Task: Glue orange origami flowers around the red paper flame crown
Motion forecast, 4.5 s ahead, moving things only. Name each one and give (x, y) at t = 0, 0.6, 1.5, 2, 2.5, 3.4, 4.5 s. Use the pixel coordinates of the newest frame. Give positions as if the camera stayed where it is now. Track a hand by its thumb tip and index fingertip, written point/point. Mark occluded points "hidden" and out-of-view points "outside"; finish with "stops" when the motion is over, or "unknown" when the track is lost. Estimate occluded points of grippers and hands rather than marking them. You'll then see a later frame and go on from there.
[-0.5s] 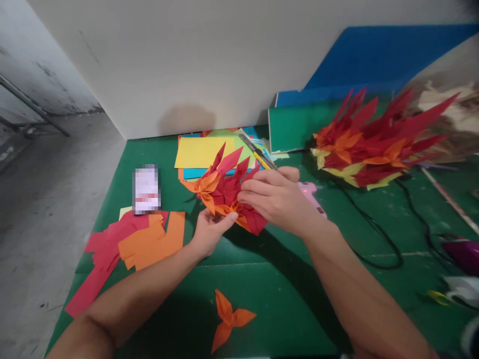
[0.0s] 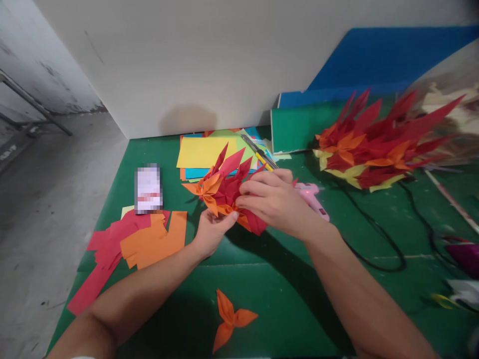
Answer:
red paper flame crown: (229, 195) (230, 195) (228, 187) (219, 188) (231, 188) stops
pink hot glue gun: (311, 195) (311, 195) (311, 195) (311, 195) (307, 194) (361, 170) (299, 195)
left hand: (239, 212)/(235, 205) (240, 212)/(236, 204) (255, 225)/(250, 214) (247, 217)/(241, 206) (231, 206)/(229, 206) (238, 207)/(232, 212) (240, 208)/(238, 206)
right hand: (240, 201)/(240, 207) (245, 196)/(243, 200) (249, 188)/(237, 189) (276, 197)/(270, 188) (310, 203)/(318, 207) (326, 193)/(345, 187) (294, 204)/(310, 218)

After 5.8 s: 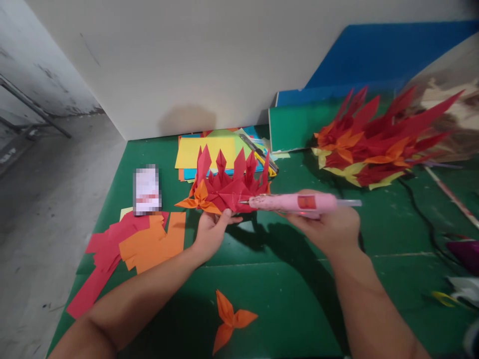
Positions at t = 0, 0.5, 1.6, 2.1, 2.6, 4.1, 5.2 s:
pink hot glue gun: (302, 203) (299, 202) (341, 169) (299, 187) (303, 192) stops
orange three-petal origami flower: (231, 321) (231, 321) (231, 321) (231, 321) (231, 321) (240, 229) (234, 209)
left hand: (235, 207)/(232, 203) (238, 209)/(235, 207) (230, 204)/(225, 207) (226, 205)/(222, 202) (226, 204)/(222, 204) (229, 206)/(225, 210) (234, 218)/(224, 201)
right hand: (287, 204)/(293, 202) (292, 199)/(292, 200) (332, 180)/(331, 180) (300, 190)/(308, 201) (285, 210)/(292, 218) (258, 225)/(249, 232) (244, 193)/(238, 201)

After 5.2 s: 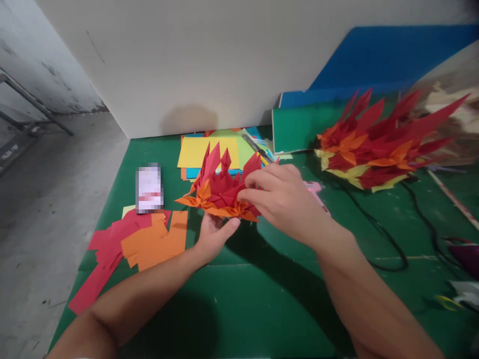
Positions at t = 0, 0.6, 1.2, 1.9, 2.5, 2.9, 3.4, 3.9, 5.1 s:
red paper flame crown: (228, 189) (228, 190) (229, 190) (230, 191) (230, 191) (229, 191) (237, 188) (233, 185) (230, 162)
orange three-petal origami flower: (239, 208) (239, 211) (239, 212) (239, 210) (239, 209) (238, 208) (252, 206) (255, 204) hidden
left hand: (239, 217)/(228, 201) (238, 211)/(234, 198) (240, 210)/(234, 198) (241, 211)/(235, 200) (241, 211)/(234, 200) (241, 212)/(234, 201) (214, 191)/(224, 194) (215, 194)/(220, 193) (209, 179)/(210, 185)
right hand: (250, 193)/(242, 201) (242, 199)/(239, 203) (241, 202)/(239, 208) unknown

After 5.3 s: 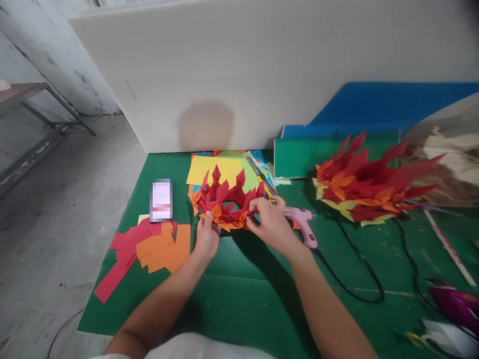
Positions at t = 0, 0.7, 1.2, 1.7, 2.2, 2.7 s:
red paper flame crown: (228, 200) (217, 187) (220, 148) (221, 156) (230, 152) (230, 152)
pink hot glue gun: (301, 220) (301, 220) (299, 217) (308, 213) (311, 217) (311, 217)
left hand: (211, 209)/(214, 209) (209, 200)/(202, 196) (215, 159)/(211, 160) (224, 168)/(221, 168) (231, 178)/(228, 176) (231, 192)/(229, 174)
right hand: (252, 214)/(252, 212) (266, 205)/(270, 198) (299, 230)/(301, 221) (299, 227)/(302, 217) (232, 221)/(230, 205) (235, 203)/(237, 201)

